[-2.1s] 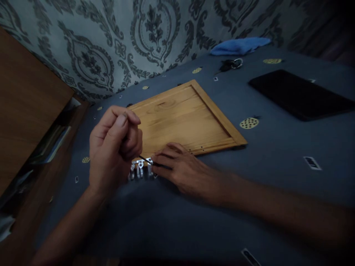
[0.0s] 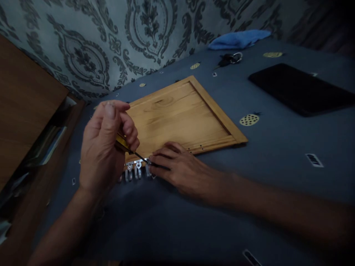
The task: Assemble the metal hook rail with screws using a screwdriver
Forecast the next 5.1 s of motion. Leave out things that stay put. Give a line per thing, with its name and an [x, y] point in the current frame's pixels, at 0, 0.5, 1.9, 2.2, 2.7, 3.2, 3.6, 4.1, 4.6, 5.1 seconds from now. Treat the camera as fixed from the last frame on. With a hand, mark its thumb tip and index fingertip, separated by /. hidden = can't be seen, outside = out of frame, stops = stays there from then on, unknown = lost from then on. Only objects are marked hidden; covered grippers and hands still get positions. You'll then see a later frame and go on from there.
yellow and black screwdriver: [126, 146] [126, 147] [124, 150] [125, 152] [111, 155] [123, 154] [124, 149] [124, 154] [123, 148] [120, 153]
left hand: [128, 93]/[129, 111] [104, 79]/[133, 127] [107, 88]/[135, 127] [122, 94]/[132, 136] [93, 74]/[121, 130] [117, 92]/[133, 133] [129, 94]/[136, 119] [124, 87]/[138, 137] [124, 94]/[131, 156] [109, 84]/[126, 141]

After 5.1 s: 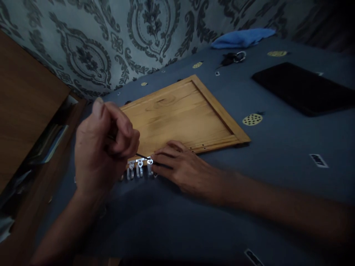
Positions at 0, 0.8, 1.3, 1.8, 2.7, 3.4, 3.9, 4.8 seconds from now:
left hand: [115, 81]/[130, 138] [132, 94]/[141, 138] [126, 91]/[135, 127] [105, 81]/[134, 135] [126, 83]/[135, 122] [113, 91]/[127, 151] [115, 86]/[131, 119] [123, 96]/[135, 128]

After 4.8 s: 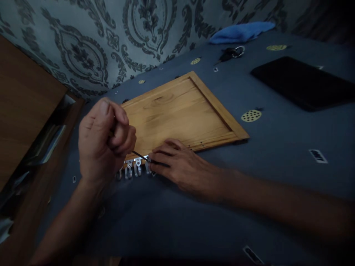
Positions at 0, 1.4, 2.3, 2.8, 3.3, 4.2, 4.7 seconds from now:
left hand: [116, 93]/[128, 127] [127, 92]/[138, 119] [114, 89]/[123, 149] [97, 75]/[129, 111] [103, 80]/[127, 126] [96, 72]/[122, 113] [99, 82]/[128, 125]

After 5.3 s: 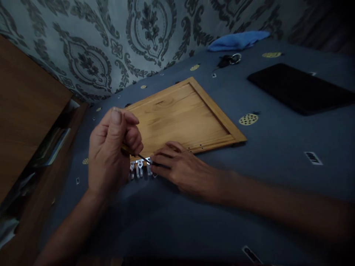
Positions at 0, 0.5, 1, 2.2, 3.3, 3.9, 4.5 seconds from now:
yellow and black screwdriver: [131, 151] [131, 149] [131, 146] [130, 143] [128, 150] [124, 150] [129, 152]
left hand: [130, 101]/[136, 125] [123, 94]/[134, 139] [130, 110]/[133, 145] [117, 98]/[129, 144] [121, 96]/[131, 150] [101, 85]/[126, 135] [116, 92]/[132, 139]

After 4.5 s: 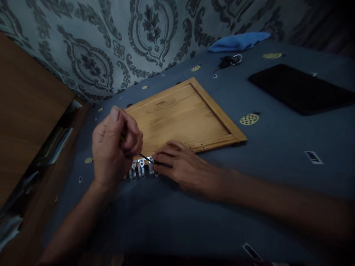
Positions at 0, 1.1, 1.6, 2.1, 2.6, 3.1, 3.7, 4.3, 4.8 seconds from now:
yellow and black screwdriver: [133, 149] [125, 151] [126, 147] [131, 146] [133, 144] [127, 146] [135, 154] [135, 149] [122, 148]
left hand: [122, 91]/[136, 137] [120, 96]/[136, 140] [126, 99]/[132, 120] [121, 91]/[131, 138] [115, 94]/[131, 138] [114, 93]/[129, 128] [120, 87]/[133, 144] [132, 93]/[131, 150] [104, 76]/[118, 143]

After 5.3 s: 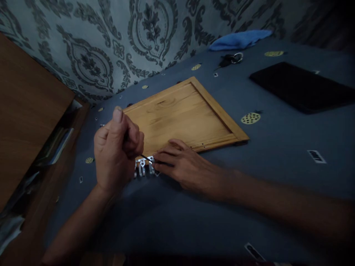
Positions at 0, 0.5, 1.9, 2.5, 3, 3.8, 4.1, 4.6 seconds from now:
left hand: [130, 91]/[135, 145] [128, 88]/[138, 150] [127, 97]/[134, 126] [123, 93]/[129, 120] [112, 92]/[134, 129] [131, 100]/[135, 151] [134, 100]/[137, 147] [123, 87]/[141, 135]

